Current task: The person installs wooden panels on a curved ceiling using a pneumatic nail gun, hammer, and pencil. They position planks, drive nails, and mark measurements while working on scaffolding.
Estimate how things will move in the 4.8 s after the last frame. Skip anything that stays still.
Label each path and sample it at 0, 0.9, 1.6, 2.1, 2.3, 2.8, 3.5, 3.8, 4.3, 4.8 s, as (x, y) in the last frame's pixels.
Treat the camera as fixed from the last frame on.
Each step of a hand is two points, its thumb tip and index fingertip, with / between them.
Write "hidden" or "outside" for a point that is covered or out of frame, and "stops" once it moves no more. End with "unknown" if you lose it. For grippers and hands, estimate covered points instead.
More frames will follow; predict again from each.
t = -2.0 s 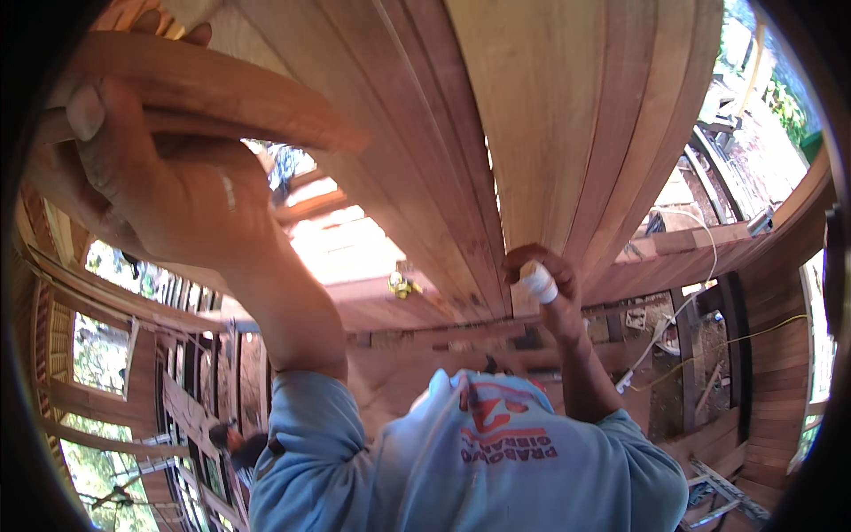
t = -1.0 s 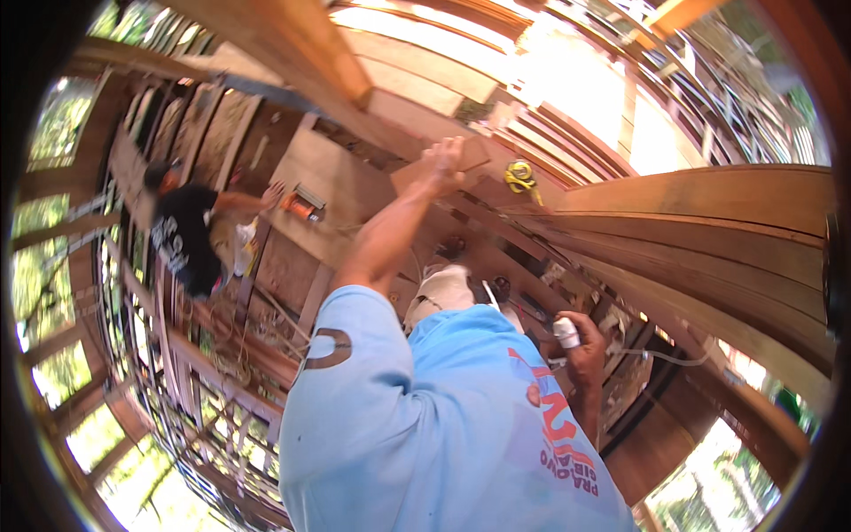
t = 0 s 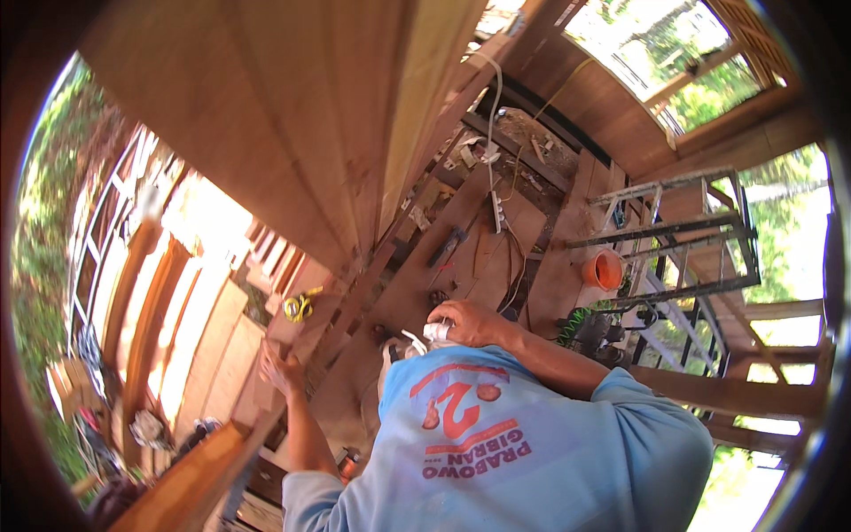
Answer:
left hand: (291, 355)/(264, 344) (377, 320)/(370, 321) (396, 272)/(385, 269) (466, 259)/(453, 257) (472, 250)/(463, 250) (526, 224)/(517, 226) (545, 199)/(540, 205) (528, 186)/(519, 188) (567, 173)/(560, 176) (580, 132)/(575, 135)
right hand: (440, 333)/(432, 322) (526, 280)/(522, 281) (553, 318)/(548, 321) (539, 362)/(531, 364) (544, 367)/(536, 364) (575, 327)/(570, 322) (651, 214)/(648, 213) (627, 177)/(623, 179) (622, 167)/(618, 172) (641, 155)/(638, 156)

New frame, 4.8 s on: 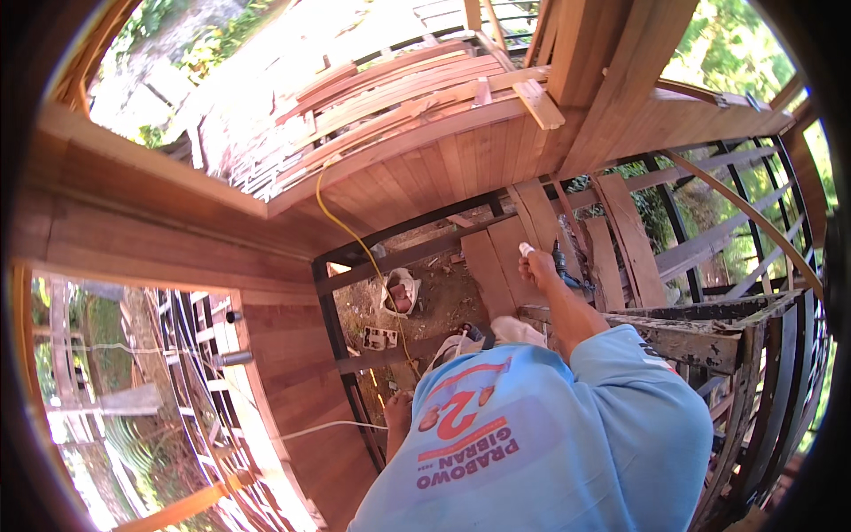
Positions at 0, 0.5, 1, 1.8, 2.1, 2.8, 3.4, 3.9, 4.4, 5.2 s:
short pale wood strip: (537, 104) (537, 104) (537, 104) (397, 240) (399, 336) (499, 472) (526, 484) (521, 504) (532, 501) (499, 445)
left hand: (406, 396)/(409, 396) (374, 385)/(379, 387) (427, 348)/(419, 352) (414, 252)/(408, 262) (402, 319)/(404, 319) (494, 455)/(502, 445) (531, 468)/(536, 461) (524, 487)/(529, 479) (530, 488)/(537, 479) (485, 463)/(491, 455)
right hand: (524, 250)/(521, 256) (544, 149)/(538, 153) (548, 132)/(548, 140) (441, 211)/(443, 223) (421, 268)/(431, 280) (433, 257)/(441, 256) (391, 349)/(396, 351) (366, 438)/(372, 437) (433, 512)/(432, 503) (446, 489)/(442, 483)

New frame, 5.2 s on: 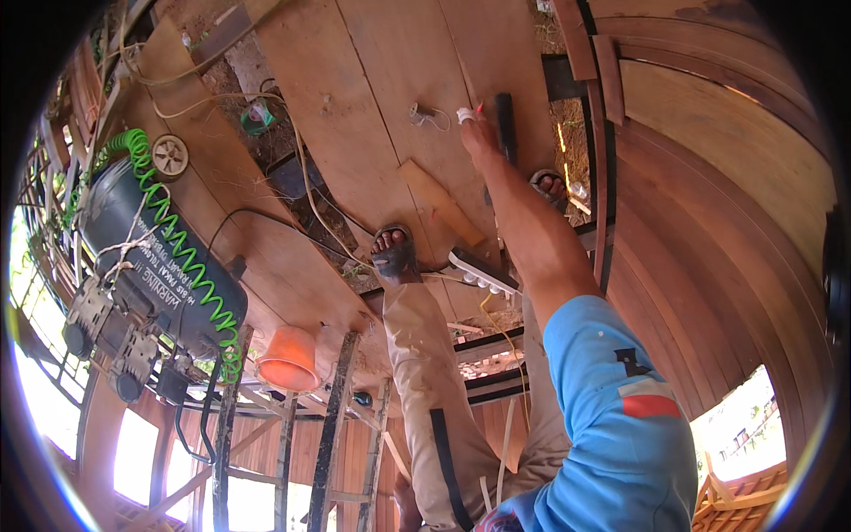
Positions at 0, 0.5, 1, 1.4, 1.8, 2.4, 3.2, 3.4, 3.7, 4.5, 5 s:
short pale wood strip: (398, 455) (381, 440) (384, 443) (380, 438) (387, 428) (372, 422) hidden hidden hidden hidden hidden
red pencil: (480, 110) (488, 112) (471, 130) (470, 119) hidden hidden hidden hidden hidden hidden hidden
left hand: (412, 468)/(407, 467) (402, 459)/(398, 457) (402, 455)/(398, 453) (405, 446)/(402, 444) (403, 442)/(401, 439) (390, 436)/(390, 435) unknown
right hand: (462, 109)/(471, 108) (460, 121)/(480, 120) (470, 118)/(473, 130) (452, 117)/(478, 115) (465, 110)/(476, 124) (475, 128)/(475, 137) unknown

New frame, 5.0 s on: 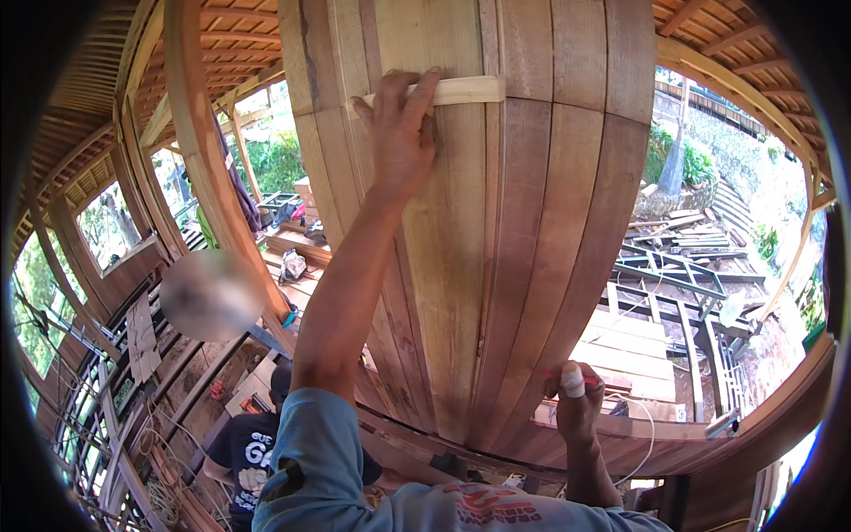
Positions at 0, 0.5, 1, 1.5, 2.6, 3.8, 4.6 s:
short pale wood strip: (428, 93) (420, 94) (421, 95) (423, 97) (457, 114) (425, 108) (432, 96)
red pencil: (585, 380) (581, 347) (610, 303) (614, 274) (624, 170) (587, 181) (594, 139)
left hand: (418, 116)/(440, 78) (414, 117)/(438, 75) (440, 113)/(444, 75) (447, 116)/(457, 79) (479, 136)/(491, 99) (458, 124)/(463, 90) (446, 111)/(450, 77)
right hand: (566, 369)/(555, 373) (584, 336)/(563, 341) (609, 301)/(604, 296) (630, 272)/(609, 268) (635, 161)/(621, 149) (602, 183)/(585, 166) (594, 127)/(575, 120)

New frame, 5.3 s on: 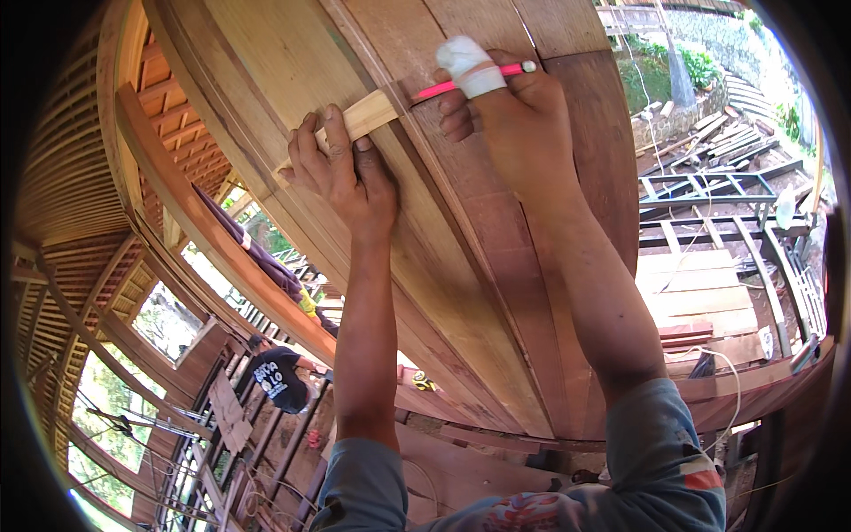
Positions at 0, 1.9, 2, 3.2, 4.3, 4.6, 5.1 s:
red pencil: (472, 81) (444, 48) (447, 49) (446, 53) (443, 54) (442, 51) (577, 209)
left hand: (359, 142)/(337, 107) (355, 144)/(330, 109) (356, 144)/(331, 110) (364, 139)/(345, 104) (361, 140)/(341, 102) (358, 138)/(338, 102) (346, 148)/(316, 118)
right hand: (454, 55)/(446, 92) (424, 31)/(424, 73) (425, 32)/(424, 73) (430, 31)/(423, 62) (425, 40)/(414, 59) (422, 37)/(407, 57) (581, 199)/(561, 178)

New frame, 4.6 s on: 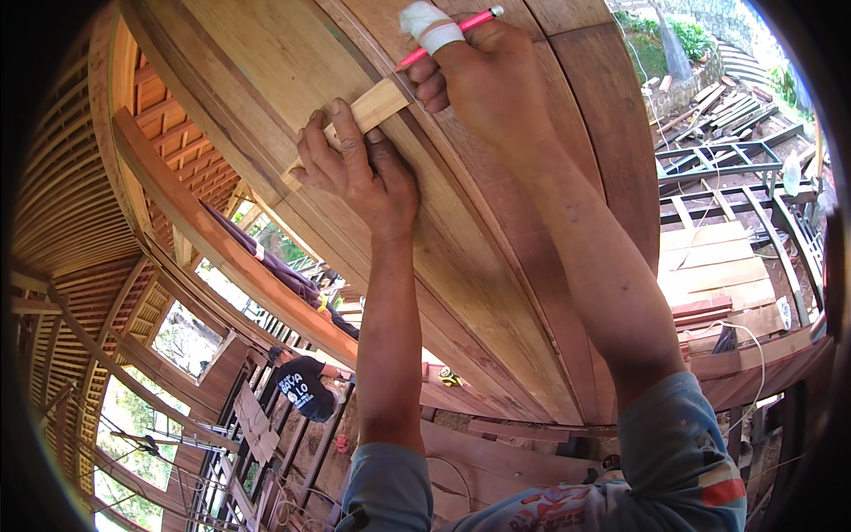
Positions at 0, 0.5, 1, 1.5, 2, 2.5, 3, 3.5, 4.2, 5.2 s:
short pale wood strip: (348, 128) (346, 131) (323, 145) (323, 141) (343, 128) (345, 129) (344, 127) (345, 126) (348, 125) (409, 335)
red pencil: (448, 40) (603, 188) (625, 233) (567, 122) (438, 47) (441, 44) (437, 44) (436, 46) (453, 41) (530, 351)
left hand: (370, 136)/(346, 100) (358, 147)/(325, 119) (336, 159)/(290, 140) (343, 153)/(303, 132) (362, 141)/(323, 112) (368, 140)/(333, 110) (367, 139)/(332, 108) (367, 139)/(332, 108) (369, 136)/(339, 108) (441, 337)/(445, 325)
right hand: (427, 27)/(414, 48) (606, 177)/(584, 157) (603, 265)/(597, 219) (560, 130)/(527, 105) (431, 26)/(434, 70) (413, 31)/(414, 70) (415, 31)/(410, 73) (414, 25)/(409, 71) (429, 14)/(421, 50) (479, 359)/(456, 301)

